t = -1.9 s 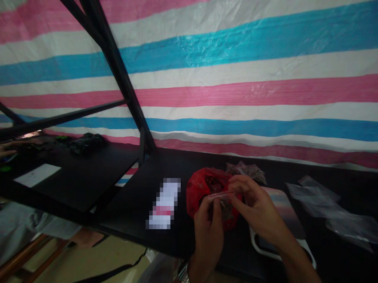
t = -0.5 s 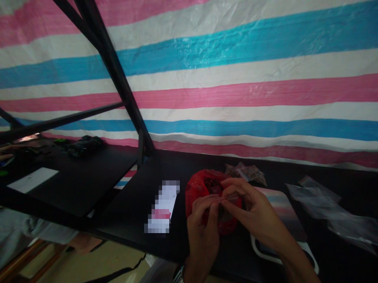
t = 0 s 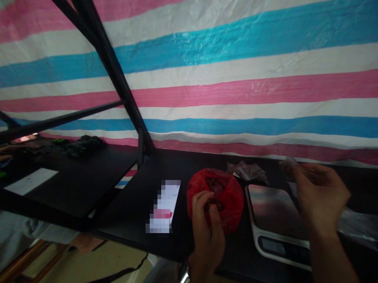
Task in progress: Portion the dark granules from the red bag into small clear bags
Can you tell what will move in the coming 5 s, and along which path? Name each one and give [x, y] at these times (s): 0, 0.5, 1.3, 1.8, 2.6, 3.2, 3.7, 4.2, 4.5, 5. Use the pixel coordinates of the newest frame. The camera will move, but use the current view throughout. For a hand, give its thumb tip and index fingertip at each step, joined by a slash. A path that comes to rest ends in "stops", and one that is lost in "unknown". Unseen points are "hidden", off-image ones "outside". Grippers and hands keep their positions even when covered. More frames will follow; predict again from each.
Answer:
small clear zip bag: [289, 167] hidden hidden [271, 174] stops
small clear zip bag: hidden hidden [240, 203] [232, 210] [220, 205] [227, 215] [243, 244] [256, 266] [225, 247] [223, 240]
left hand: [210, 204]/[214, 196] [206, 204]/[210, 198] [242, 216]/[239, 204] [219, 200]/[224, 205] [218, 204]/[217, 217] [222, 219]/[225, 205] [239, 236]/[246, 221] [267, 265]/[257, 241] [232, 245]/[226, 227] [229, 236]/[228, 224]

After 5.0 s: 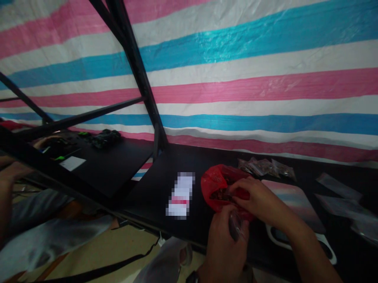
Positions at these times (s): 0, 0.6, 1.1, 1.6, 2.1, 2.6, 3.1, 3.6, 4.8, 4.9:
small clear zip bag: [237, 226] [228, 214] [220, 211] [242, 229] [259, 230] [248, 227] [231, 211] [219, 211] [209, 196] [215, 197]
red plastic bag of granules: [224, 190] [228, 187] [234, 191] [232, 194] [233, 192] [233, 190] [234, 191] [232, 194] [231, 199] [232, 198]
small clear scoop cup: hidden hidden hidden hidden hidden hidden hidden [238, 191] [230, 189] [234, 187]
left hand: [242, 223]/[241, 212] [237, 209]/[235, 204] [227, 206]/[223, 201] [242, 226]/[245, 214] [252, 228]/[255, 213] [246, 221]/[250, 213] [235, 209]/[234, 200] [222, 207]/[221, 202] [214, 188]/[209, 185] [220, 189]/[214, 185]
right hand: [235, 196]/[229, 195] [230, 198]/[227, 196] [249, 202]/[243, 199] [246, 199]/[241, 197] [254, 206]/[247, 204] [249, 195]/[245, 194] [244, 203]/[241, 204] [243, 191]/[240, 189] [233, 187]/[231, 188] [237, 186]/[236, 187]

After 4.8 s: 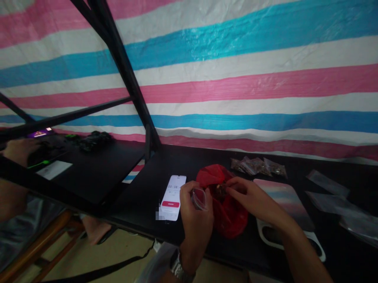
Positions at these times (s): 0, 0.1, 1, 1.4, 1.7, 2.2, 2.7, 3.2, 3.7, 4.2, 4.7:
small clear zip bag: [199, 199] [206, 199] [212, 192] [205, 198] [204, 195] [196, 188] [190, 187] [186, 188] [195, 194] [202, 208] [196, 198]
red plastic bag of granules: [222, 200] [223, 200] [223, 200] [223, 200] [223, 200] [220, 201] [217, 199] [214, 200] [215, 199] stops
small clear scoop cup: [221, 190] [225, 189] [216, 186] [229, 189] [225, 185] [220, 187] [215, 190] hidden hidden hidden [215, 196]
left hand: [205, 190]/[200, 187] [212, 191]/[205, 186] [219, 190]/[213, 184] [211, 189]/[209, 189] [205, 191]/[204, 187] [200, 187]/[197, 187] [196, 186]/[193, 187] [193, 185]/[190, 187] [197, 191]/[195, 188] [208, 205]/[205, 203] [206, 196]/[200, 195]
right hand: [225, 187]/[223, 189] [228, 187]/[227, 188] [223, 195]/[217, 189] [234, 190]/[230, 187] [230, 184]/[227, 181] [223, 186]/[219, 184] [219, 187]/[218, 187] [218, 196]/[216, 195] [227, 192]/[222, 190] [224, 198]/[220, 195] [219, 197]/[215, 197]

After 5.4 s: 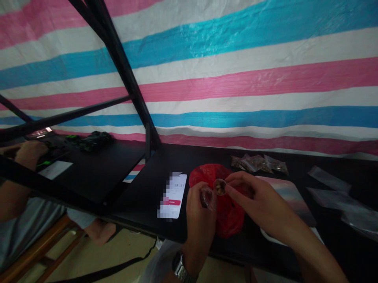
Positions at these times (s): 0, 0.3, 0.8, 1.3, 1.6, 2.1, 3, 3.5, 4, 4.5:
small clear zip bag: [207, 199] [208, 195] [207, 196] [245, 270] [225, 243] [207, 217] [194, 198] [200, 198] [211, 197] [210, 196]
red plastic bag of granules: [220, 200] [220, 200] [220, 200] [220, 200] [219, 194] [225, 195] [219, 192] [225, 190] stops
small clear scoop cup: [220, 187] [215, 190] [216, 176] [221, 189] hidden hidden hidden [224, 186] [217, 192] [215, 188]
left hand: [212, 191]/[209, 187] [210, 194]/[211, 185] [212, 187]/[208, 182] [256, 252]/[247, 257] [238, 225]/[232, 232] [216, 213]/[210, 215] [204, 196]/[198, 195] [207, 189]/[201, 188] [212, 196]/[213, 189] [217, 193]/[211, 184]
right hand: [225, 186]/[222, 184] [217, 196]/[212, 191] [222, 186]/[217, 179] [225, 193]/[220, 191] [241, 222]/[234, 220] [233, 184]/[229, 181] [218, 192]/[215, 191] [226, 183]/[224, 183] [223, 196]/[219, 192] [221, 194]/[216, 187]

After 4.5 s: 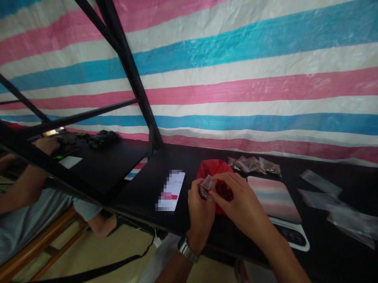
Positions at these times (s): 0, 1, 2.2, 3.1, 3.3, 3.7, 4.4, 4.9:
small clear zip bag: [204, 192] [193, 188] [192, 188] [200, 189] [202, 188] [196, 189] [199, 194] [223, 196]
small clear scoop cup: [208, 183] hidden [210, 182] [200, 181] [205, 177] [223, 187] hidden hidden
left hand: [211, 189]/[205, 181] [199, 183]/[198, 184] [198, 187]/[194, 183] [205, 185]/[201, 176] [207, 184]/[202, 176] [202, 182]/[198, 179] [211, 197]/[197, 175] [210, 186]/[211, 181]
right hand: [214, 190]/[209, 182] [225, 184]/[224, 182] [213, 181]/[213, 182] [206, 187]/[202, 184] [209, 183]/[206, 178] [227, 187]/[226, 187] [209, 199]/[203, 195] [225, 182]/[223, 174]

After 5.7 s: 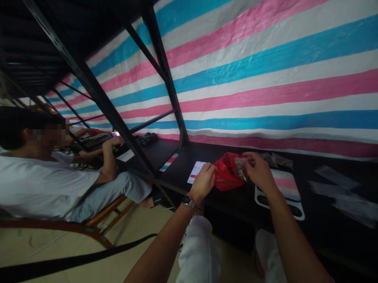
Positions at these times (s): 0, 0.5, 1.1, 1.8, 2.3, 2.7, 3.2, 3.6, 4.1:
small clear zip bag: [242, 168] [237, 171] [227, 160] [232, 175] [232, 174] [229, 175] [228, 173] [224, 166] [224, 165]
left hand: [214, 172]/[220, 173] [220, 176]/[222, 172] [227, 159]/[221, 154] [221, 174]/[222, 174] [225, 178]/[223, 176] [222, 179]/[220, 176] [225, 176]/[223, 171] [219, 171]/[219, 167] [218, 164]/[220, 164]
right hand: [245, 161]/[241, 156] [241, 164]/[236, 157] [229, 155]/[228, 149] [225, 163]/[225, 164] [226, 164]/[224, 167] [224, 165]/[221, 168] [226, 162]/[225, 165] [226, 159]/[229, 160] [228, 158]/[231, 158]

